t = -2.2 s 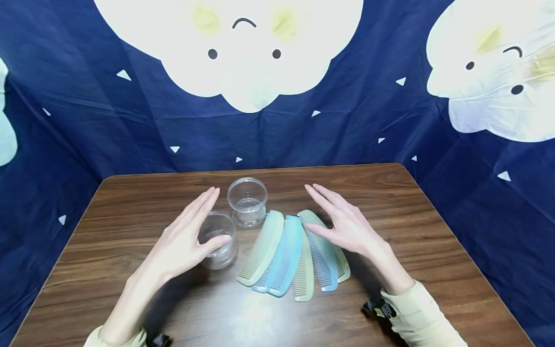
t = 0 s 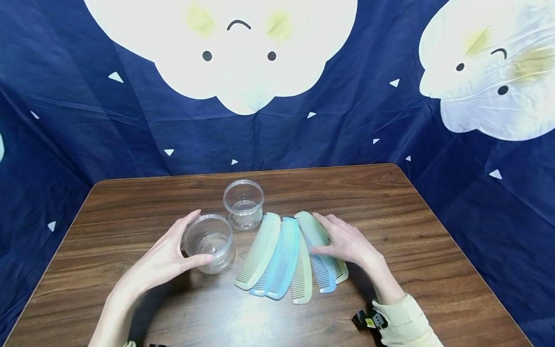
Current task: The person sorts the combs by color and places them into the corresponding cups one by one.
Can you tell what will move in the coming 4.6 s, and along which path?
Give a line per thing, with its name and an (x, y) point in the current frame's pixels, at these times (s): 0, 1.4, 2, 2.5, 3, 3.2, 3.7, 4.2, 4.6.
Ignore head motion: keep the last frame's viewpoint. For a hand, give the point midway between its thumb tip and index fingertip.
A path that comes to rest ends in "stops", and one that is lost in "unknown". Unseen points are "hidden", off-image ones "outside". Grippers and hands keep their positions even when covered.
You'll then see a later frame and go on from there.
pale green comb: (321, 241) (320, 244) (323, 236) (319, 225) (308, 208) (301, 203) (281, 191) (251, 184) (230, 189)
right hand: (305, 233) (314, 236) (315, 225) (312, 213) (303, 198) (296, 193) (276, 181) (245, 175) (224, 180)

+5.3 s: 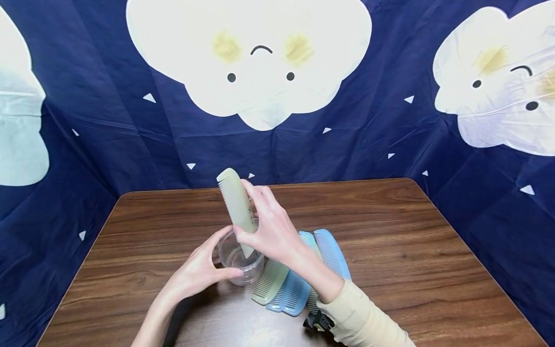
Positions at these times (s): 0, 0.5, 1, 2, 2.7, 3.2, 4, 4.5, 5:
pale green comb: (238, 210) (232, 219) (228, 226) (226, 238) (231, 242) stops
right hand: (231, 204) (225, 214) (223, 222) (224, 228) (241, 223) (253, 226) (261, 244) (263, 258) (265, 267)

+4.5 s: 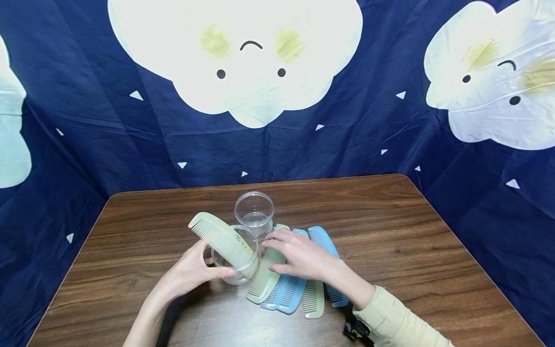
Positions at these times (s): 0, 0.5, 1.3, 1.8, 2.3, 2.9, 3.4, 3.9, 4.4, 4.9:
pale green comb: (270, 266) (270, 266) (272, 268) (272, 270) (272, 272) (273, 269) (275, 269) (277, 271) (280, 270) (283, 262)
right hand: (257, 257) (259, 266) (260, 272) (260, 273) (261, 275) (261, 276) (261, 276) (261, 277) (259, 277) (259, 268)

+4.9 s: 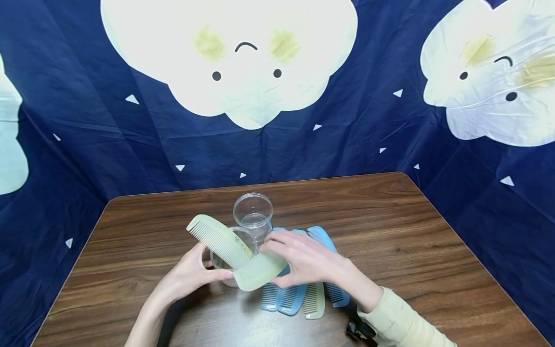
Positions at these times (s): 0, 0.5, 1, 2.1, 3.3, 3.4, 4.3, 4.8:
pale green comb: (270, 266) (269, 250) (265, 234) (245, 213) (223, 222) (223, 224) (223, 231) (221, 244)
right hand: (258, 270) (255, 254) (251, 236) (228, 213) (207, 223) (207, 224) (211, 233) (220, 229)

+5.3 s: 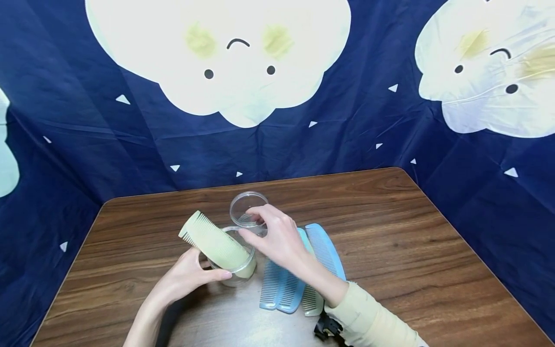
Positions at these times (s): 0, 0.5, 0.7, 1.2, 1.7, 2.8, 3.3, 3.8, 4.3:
pale green comb: (312, 301) (312, 301) (312, 301) (312, 301) (312, 301) (312, 301) (312, 282) (308, 284) (309, 273)
light blue comb: (293, 286) (293, 286) (293, 286) (293, 286) (293, 286) (293, 286) (294, 269) (291, 268) (289, 266)
right hand: (236, 223) (261, 219) (270, 218) (286, 224) (292, 235) (300, 252) (298, 256) stops

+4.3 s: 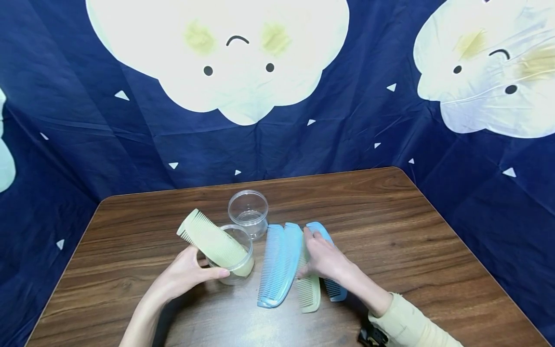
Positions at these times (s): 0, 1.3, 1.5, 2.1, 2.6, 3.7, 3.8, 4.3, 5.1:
pale green comb: (309, 274) (314, 253) (314, 246) (306, 222) (291, 204) (243, 194) (238, 197) (226, 213) (218, 236)
light blue comb: (287, 265) (275, 268) stops
right hand: (294, 253) (305, 230) (306, 224) (301, 203) (288, 188) (244, 181) (240, 184) (225, 198) (219, 215)

